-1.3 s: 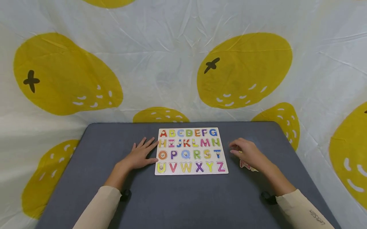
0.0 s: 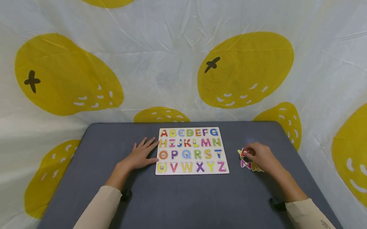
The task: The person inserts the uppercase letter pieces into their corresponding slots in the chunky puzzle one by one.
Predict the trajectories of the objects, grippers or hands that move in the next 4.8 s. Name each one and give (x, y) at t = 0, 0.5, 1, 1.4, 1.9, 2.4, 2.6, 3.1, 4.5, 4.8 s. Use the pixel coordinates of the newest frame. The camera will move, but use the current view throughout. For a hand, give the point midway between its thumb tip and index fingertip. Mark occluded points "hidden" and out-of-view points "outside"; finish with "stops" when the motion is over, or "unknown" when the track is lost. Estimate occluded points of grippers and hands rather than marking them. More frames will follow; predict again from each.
red letter V piece: (244, 153) (217, 155) (188, 162) (176, 166) stops
right hand: (248, 155) (220, 155) (190, 162) (178, 166) (176, 167) (175, 167) (179, 164) (208, 155) (261, 167) (262, 165)

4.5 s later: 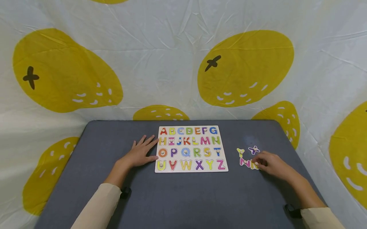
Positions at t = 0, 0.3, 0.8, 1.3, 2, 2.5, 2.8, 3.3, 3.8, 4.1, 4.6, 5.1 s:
yellow-orange letter W piece: (256, 165) (256, 163) (239, 160) (218, 161) (191, 165) (186, 165) stops
right hand: (259, 165) (260, 164) (244, 160) (222, 162) (196, 166) (189, 167) (188, 167) (189, 166) (209, 157) (229, 153) (256, 150) (259, 151)

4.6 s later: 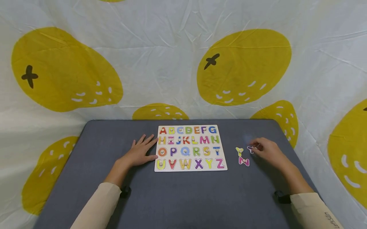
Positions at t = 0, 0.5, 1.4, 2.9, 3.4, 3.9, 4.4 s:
purple letter X piece: (252, 149) (252, 149) (238, 149) (199, 163) stops
right hand: (255, 149) (258, 150) (243, 150) (201, 164) (220, 155) (241, 149) (245, 152)

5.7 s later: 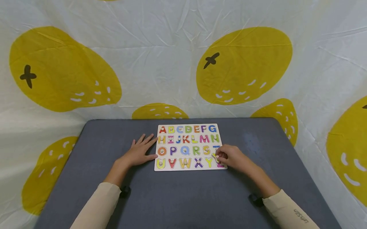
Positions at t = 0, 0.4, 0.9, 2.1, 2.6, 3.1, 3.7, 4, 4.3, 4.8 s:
yellow letter Y piece: (216, 157) (210, 161) stops
pink letter Z piece: (244, 160) (244, 160) (244, 160) (244, 160) (244, 160) (244, 159) (240, 159) (235, 159) (229, 160) (221, 162)
right hand: (221, 158) (214, 162) (212, 163) (228, 159) (245, 159) (248, 161) (245, 161) (240, 160) (233, 161) (224, 163)

